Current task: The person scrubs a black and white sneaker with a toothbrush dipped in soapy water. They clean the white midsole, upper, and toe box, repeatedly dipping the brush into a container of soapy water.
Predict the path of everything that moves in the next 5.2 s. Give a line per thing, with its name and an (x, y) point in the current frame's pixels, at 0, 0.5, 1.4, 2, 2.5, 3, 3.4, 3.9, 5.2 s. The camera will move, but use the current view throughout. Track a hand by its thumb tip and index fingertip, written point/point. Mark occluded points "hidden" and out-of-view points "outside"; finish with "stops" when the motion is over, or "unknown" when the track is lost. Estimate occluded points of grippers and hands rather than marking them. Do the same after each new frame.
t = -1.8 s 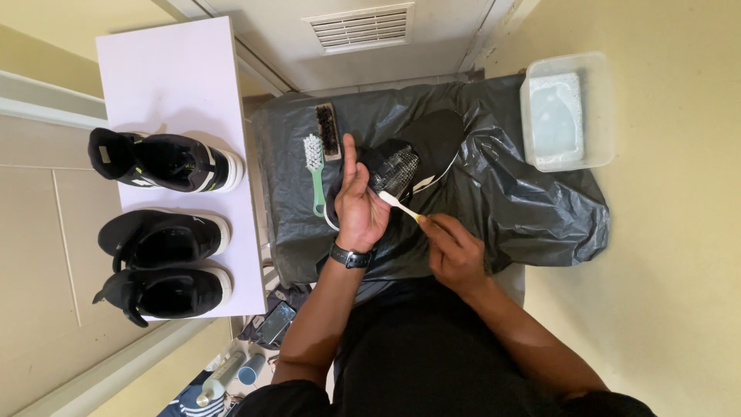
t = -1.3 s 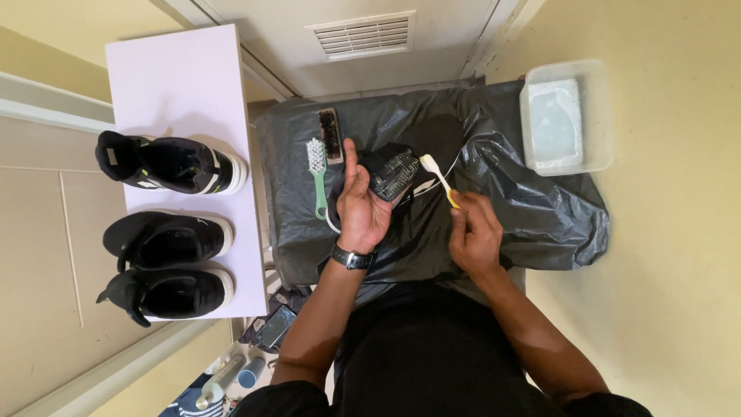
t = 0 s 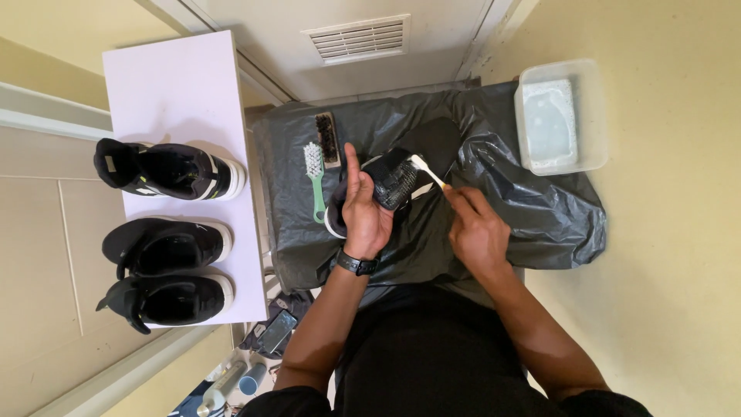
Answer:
white and yellow toothbrush: (439, 182) (559, 128) (480, 169) (442, 182) (406, 202) (438, 183) (405, 208) (438, 182) (432, 201)
left hand: (362, 174)/(348, 152) (412, 171)/(374, 136) (390, 180)/(364, 135) (389, 181)/(365, 140) (369, 162)/(375, 140) (367, 166)/(377, 143) stops
right hand: (462, 205)/(446, 192) (578, 168)/(566, 142) (492, 198)/(487, 181) (454, 206)/(447, 189) (421, 225)/(412, 209) (451, 210)/(443, 192) (423, 229)/(412, 213) (457, 208)/(445, 191) (450, 222)/(439, 209)

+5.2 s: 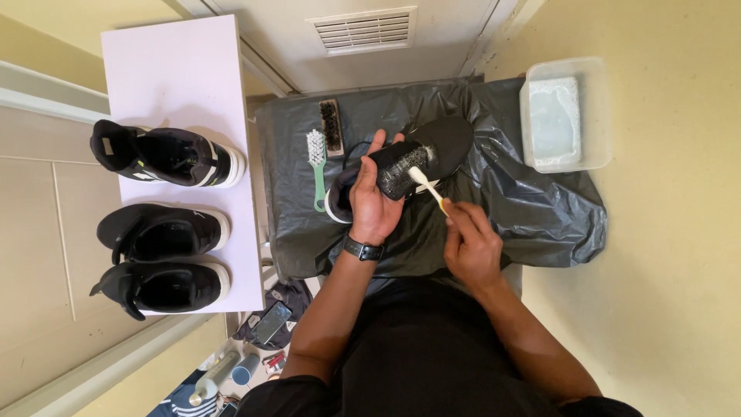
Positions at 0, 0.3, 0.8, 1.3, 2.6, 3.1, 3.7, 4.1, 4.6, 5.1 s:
white and yellow toothbrush: (435, 195) (426, 195) (515, 148) (558, 128) (415, 187) (427, 181) (434, 168) (428, 175) (418, 183) (427, 173)
left hand: (366, 158)/(381, 134) (362, 156)/(379, 134) (380, 160)/(383, 137) (401, 178)/(380, 147) (402, 181)/(394, 147) (401, 184)/(393, 149) (401, 184)/(394, 151) (400, 184)/(392, 150) (399, 187)/(385, 148) (397, 188)/(384, 148)
right hand: (453, 216)/(442, 203) (445, 217)/(433, 204) (524, 180)/(522, 162) (579, 155)/(566, 138) (429, 207)/(421, 191) (437, 205)/(430, 192) (452, 194)/(440, 177) (443, 198)/(431, 183) (435, 205)/(423, 190) (437, 197)/(432, 179)

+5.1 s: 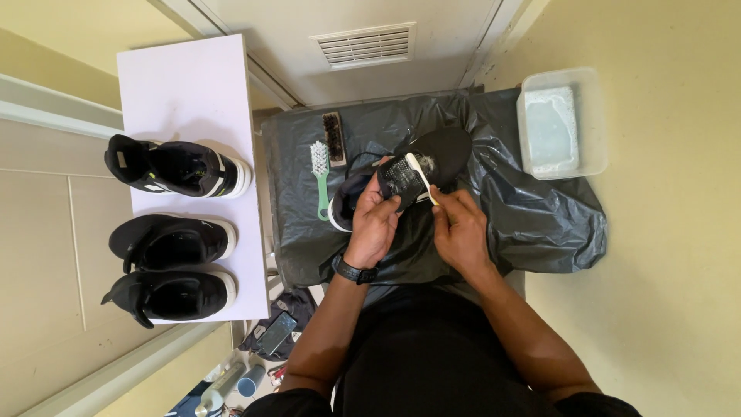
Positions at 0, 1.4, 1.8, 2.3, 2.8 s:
white and yellow toothbrush: (426, 183) (430, 183) (407, 196) (435, 179) (566, 128)
right hand: (437, 206)/(430, 188) (438, 205)/(434, 190) (422, 217)/(413, 202) (453, 204)/(441, 188) (584, 153)/(572, 138)

